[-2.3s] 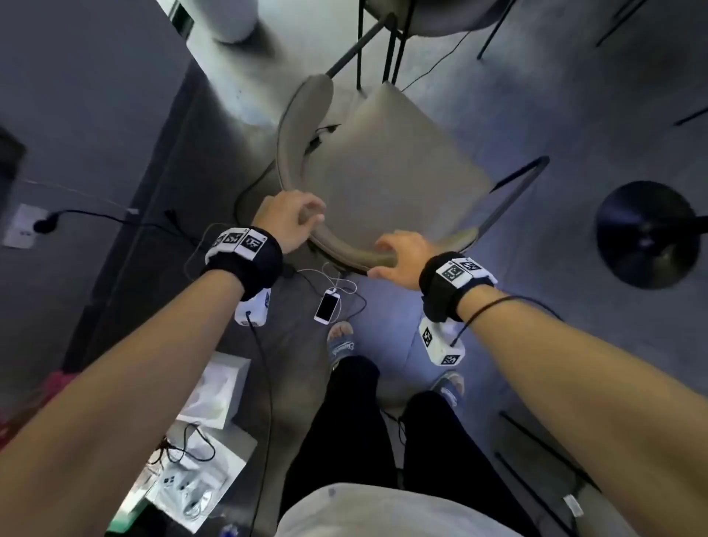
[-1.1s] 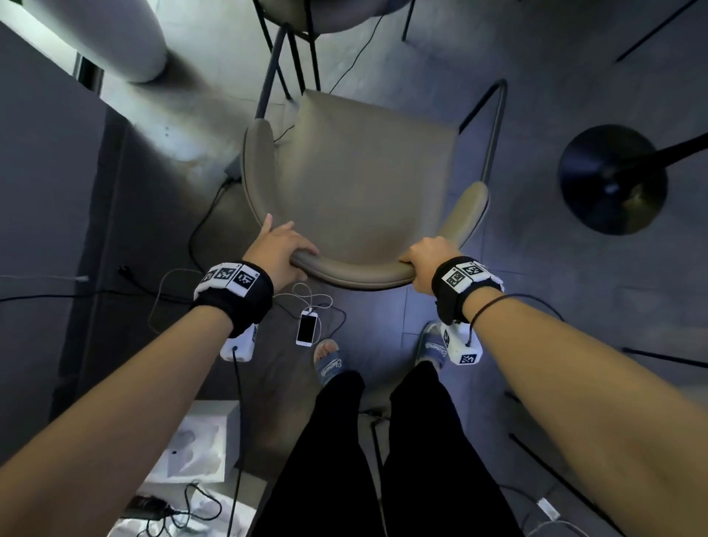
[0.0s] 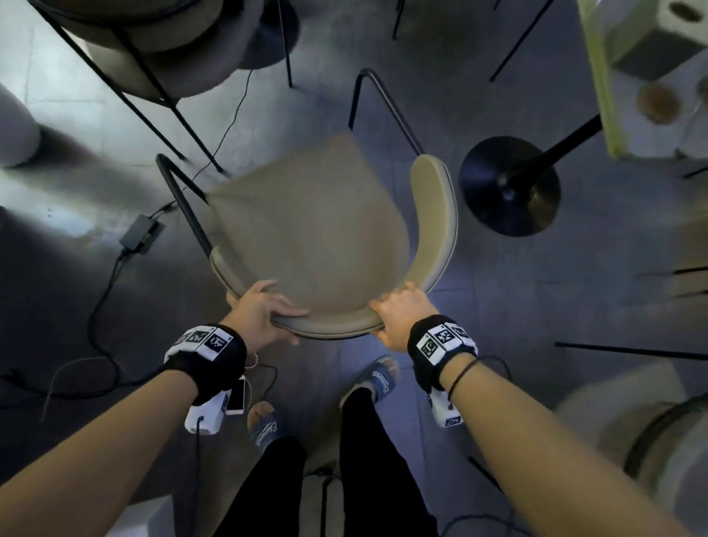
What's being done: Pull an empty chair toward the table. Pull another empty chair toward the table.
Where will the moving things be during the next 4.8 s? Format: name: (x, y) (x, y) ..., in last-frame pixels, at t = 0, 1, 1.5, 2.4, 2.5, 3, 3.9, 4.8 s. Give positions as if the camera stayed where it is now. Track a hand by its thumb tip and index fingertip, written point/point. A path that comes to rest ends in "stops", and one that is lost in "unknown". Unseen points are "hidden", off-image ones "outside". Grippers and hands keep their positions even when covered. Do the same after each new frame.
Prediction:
beige padded chair with black frame: (321, 233) (397, 142) (428, 121) (430, 113) stops
beige padded chair with black frame: (631, 432) (631, 432) (631, 432) (631, 432) (631, 432) (631, 432) outside outside
left hand: (302, 344)/(305, 309) (436, 184)/(443, 152) (465, 150)/(462, 133) (558, 157)/(555, 158) (564, 174)/(563, 175) outside (680, 515)/(689, 516) (641, 516)/(648, 512)
right hand: (374, 331)/(380, 310) (483, 195)/(478, 183) (516, 157)/(508, 145) (573, 131)/(567, 127) (626, 151)/(620, 149) outside outside outside

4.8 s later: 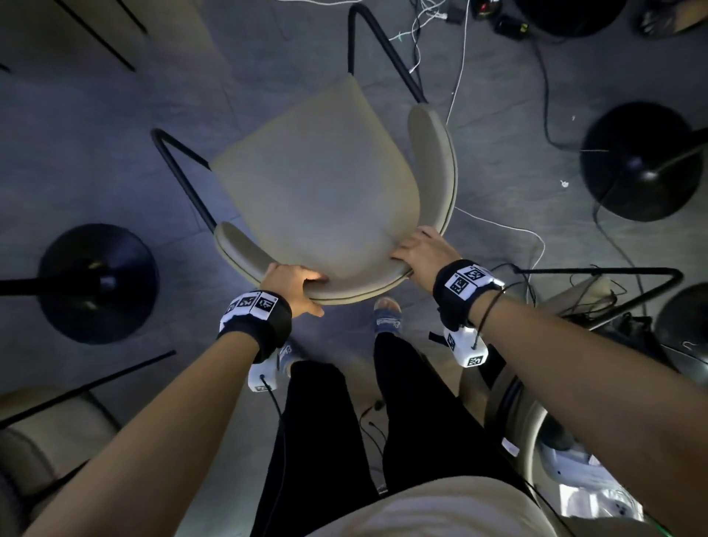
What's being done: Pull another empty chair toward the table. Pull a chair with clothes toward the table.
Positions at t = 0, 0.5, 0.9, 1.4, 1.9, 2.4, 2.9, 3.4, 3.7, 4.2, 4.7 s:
beige padded chair with black frame: (332, 194) (295, 197) (227, 203) (160, 208) (125, 214) (145, 217) (167, 225) (151, 230) (176, 216) stops
left hand: (325, 314)/(328, 279) (290, 315)/(290, 283) (217, 321)/(220, 290) (129, 324)/(133, 294) (98, 327)/(93, 299) (98, 335)/(104, 310) (121, 345)/(124, 320) (73, 369)/(78, 335) (71, 309)/(74, 287) outside outside
right hand: (408, 271)/(394, 259) (383, 269)/(350, 267) (307, 267)/(278, 267) (218, 271)/(196, 276) (160, 281)/(158, 260) (161, 296)/(180, 274) (169, 312)/(193, 283) (127, 346)/(147, 307) (68, 272)/(89, 242) outside outside

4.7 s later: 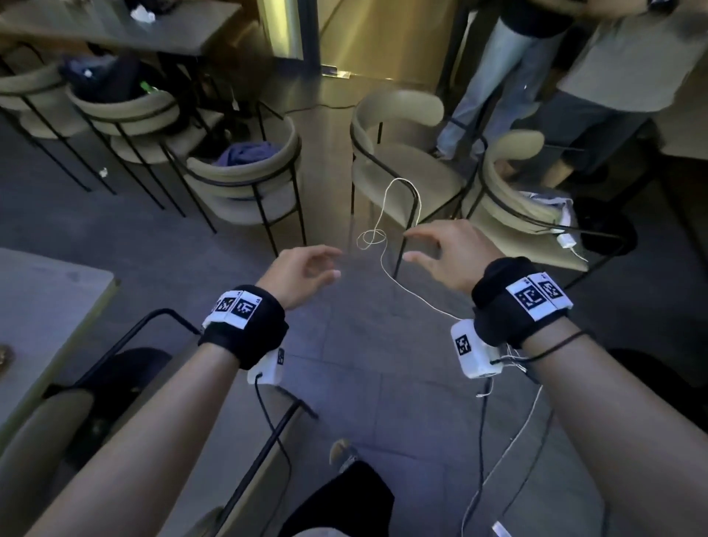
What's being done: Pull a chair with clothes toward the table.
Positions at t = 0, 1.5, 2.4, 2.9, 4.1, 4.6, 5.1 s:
beige chair with blue clothes: (246, 179) (246, 179) (250, 181) (248, 179) (225, 185) (182, 203) (135, 222)
left hand: (340, 275)/(342, 258) (242, 148)/(244, 146) (274, 164)/(264, 170) (260, 178)/(254, 178) (234, 196)/(230, 194) (189, 222)/(186, 220) (149, 246)/(145, 244)
right hand: (405, 259)/(406, 241) (280, 122)/(278, 121) (293, 152)/(287, 151) (291, 155)/(285, 153) (272, 172)/(267, 170) (231, 192)/(227, 189) (188, 208)/(185, 207)

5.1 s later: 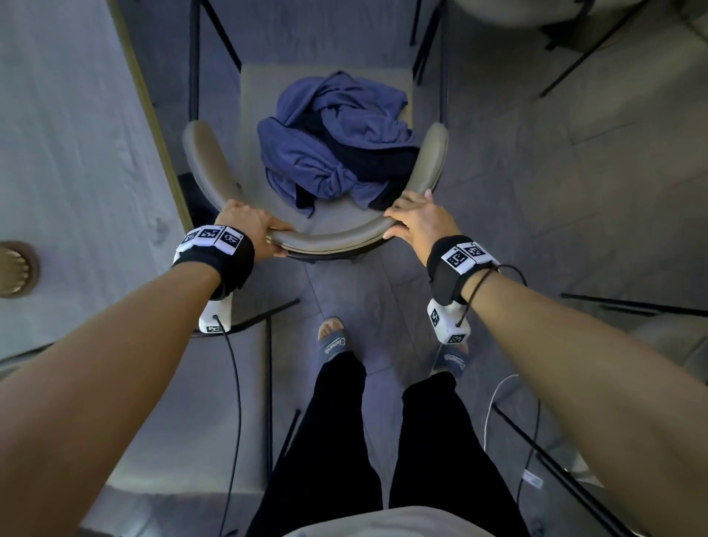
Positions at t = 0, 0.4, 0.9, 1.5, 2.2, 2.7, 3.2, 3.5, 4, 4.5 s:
beige chair with blue clothes: (323, 157) (306, 156) (311, 147) stops
left hand: (289, 248)/(294, 226) (273, 246)/(277, 223) (278, 221)/(277, 212) unknown
right hand: (387, 234)/(389, 216) (371, 231)/(373, 210) (337, 214)/(335, 204) unknown

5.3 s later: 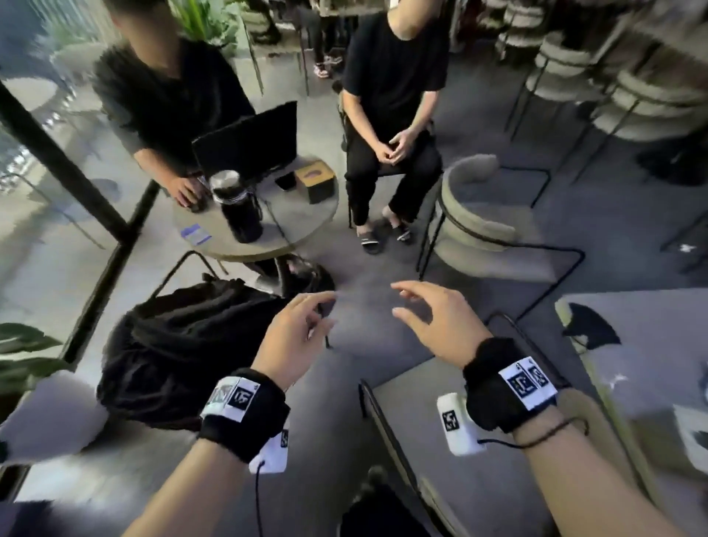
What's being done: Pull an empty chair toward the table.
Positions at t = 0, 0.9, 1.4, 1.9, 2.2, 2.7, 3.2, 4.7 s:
beige padded chair with black frame: (492, 233) (492, 233) (492, 233) (492, 233) (492, 233) (492, 233) (486, 219) (542, 263)
left hand: (332, 322)/(336, 300) (476, 183)/(483, 184) (480, 160)/(487, 162) (470, 164)/(476, 166) (476, 163)/(480, 166) (475, 180)/(472, 190) (456, 200)/(455, 202) (494, 239)/(511, 244)
right hand: (394, 312)/(391, 289) (528, 218)/(534, 210) (507, 164)/(513, 157) (505, 178)/(510, 173) (509, 180)/(514, 178) (496, 195)/(499, 197) (464, 211)/(471, 212) (519, 263)/(529, 272)

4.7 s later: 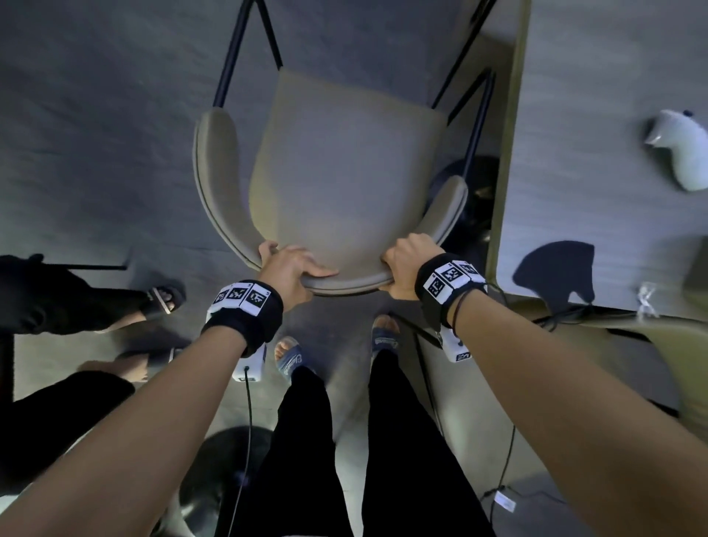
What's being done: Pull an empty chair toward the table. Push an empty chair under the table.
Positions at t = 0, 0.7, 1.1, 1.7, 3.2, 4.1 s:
beige padded chair with black frame: (337, 183) (363, 173) (351, 169) (320, 173) (255, 153) (361, 138)
left hand: (314, 295)/(337, 273) (328, 278)/(356, 260) (303, 264)/(333, 251) (268, 283)/(287, 257) (186, 261)/(201, 237) (358, 266)/(370, 244)
right hand: (386, 286)/(401, 270) (396, 280)/(411, 266) (359, 284)/(379, 262) (378, 272)/(384, 253) (259, 277)/(278, 268) (403, 271)/(414, 264)

